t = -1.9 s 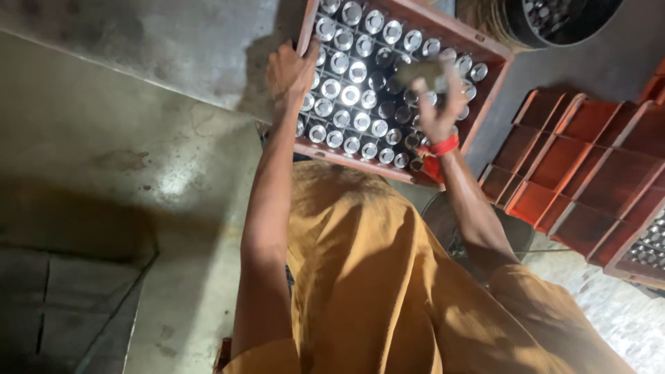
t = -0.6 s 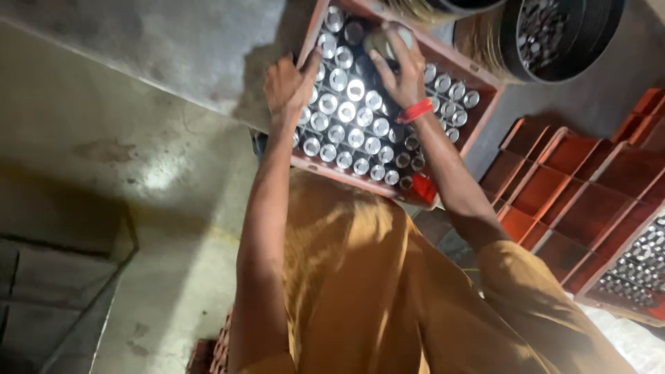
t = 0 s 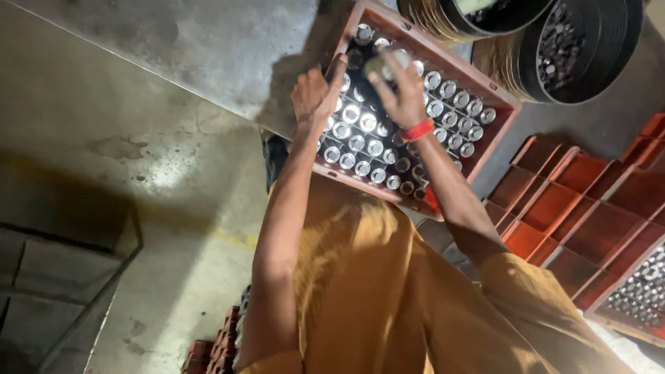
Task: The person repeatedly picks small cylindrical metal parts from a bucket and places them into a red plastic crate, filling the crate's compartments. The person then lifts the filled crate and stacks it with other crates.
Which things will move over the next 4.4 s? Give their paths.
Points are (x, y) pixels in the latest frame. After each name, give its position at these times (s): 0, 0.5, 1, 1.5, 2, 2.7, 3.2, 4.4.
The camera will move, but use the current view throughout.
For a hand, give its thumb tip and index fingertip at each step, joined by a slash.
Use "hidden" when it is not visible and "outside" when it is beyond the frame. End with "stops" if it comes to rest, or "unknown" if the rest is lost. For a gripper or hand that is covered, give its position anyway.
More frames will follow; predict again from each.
pale cylindrical tapping block: (386, 65) (382, 90) (396, 118) (389, 134) (377, 146) (371, 171) (373, 131) (368, 96)
left hand: (344, 60)/(323, 72) (341, 56)/(322, 70) (341, 56)/(321, 70) (340, 72)/(339, 42) (338, 63)/(326, 50) (332, 71)/(338, 43) (325, 84)/(310, 76) (291, 108)/(280, 101)
right hand: (383, 74)/(399, 48) (383, 99)/(401, 75) (376, 122)/(400, 104) (373, 140)/(387, 128) (363, 156)/(378, 144) (361, 179)/(381, 170) (359, 142)/(369, 131) (358, 111)/(374, 90)

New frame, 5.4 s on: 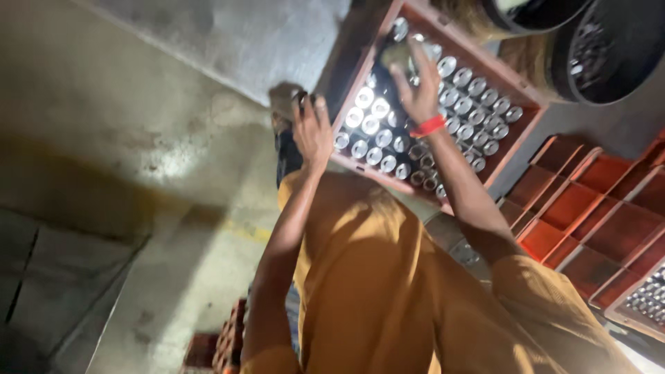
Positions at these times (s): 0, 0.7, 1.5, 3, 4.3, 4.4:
pale cylindrical tapping block: (403, 56) (440, 47) (435, 48) (589, 39) (555, 54) (555, 54)
red crate of large metal cylinders: (644, 299) (644, 299) hidden outside (650, 256) (649, 256)
left hand: (322, 101)/(309, 94) (324, 102)/(311, 94) (320, 101)/(314, 96) (569, 42)/(606, 12) (530, 283)/(517, 250) (536, 284)/(516, 245)
right hand: (409, 64)/(435, 37) (430, 61)/(461, 36) (421, 60)/(443, 36) (644, 297)/(661, 300) (625, 321)/(637, 315) (616, 322)/(626, 307)

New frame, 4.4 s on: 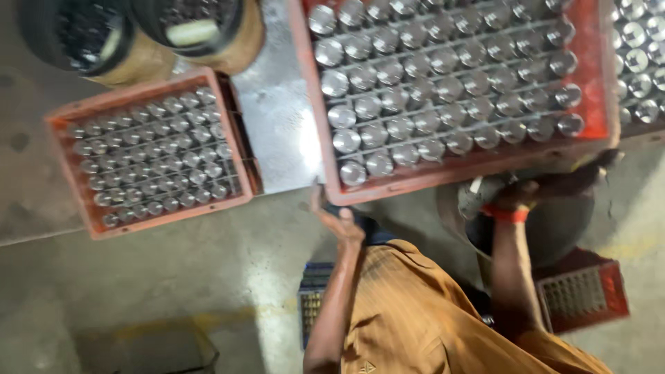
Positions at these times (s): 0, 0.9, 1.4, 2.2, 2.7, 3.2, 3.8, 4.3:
red crate of small metal cylinders: (152, 156) (152, 156) (152, 156) (152, 156) (152, 156) (167, 163) (248, 176) (379, 114)
red crate of large metal cylinders: (449, 81) (414, 147) (388, 1) outside stops
left hand: (345, 212)/(315, 187) (352, 182)/(352, 192) (317, 71)/(325, 84) (308, 43)/(283, 20) (150, 232)/(132, 240) (104, 181)/(106, 179) (178, 197)/(170, 206) (316, 132)/(312, 135)
right hand: (530, 176)/(547, 145) (488, 147)/(507, 134) (480, 32)/(501, 17) outside (266, 144)/(263, 129) (238, 138)/(252, 136) (326, 158)/(334, 157) (480, 119)/(484, 117)

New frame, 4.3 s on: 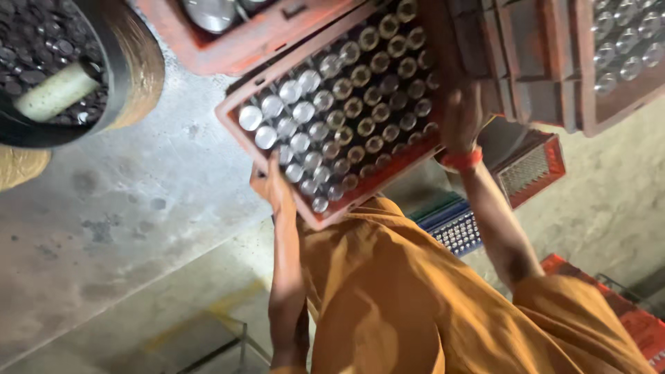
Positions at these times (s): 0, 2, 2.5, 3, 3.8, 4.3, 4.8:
red crate of small metal cylinders: (341, 109) (396, 144) (396, 144) (382, 106) (366, 99) stops

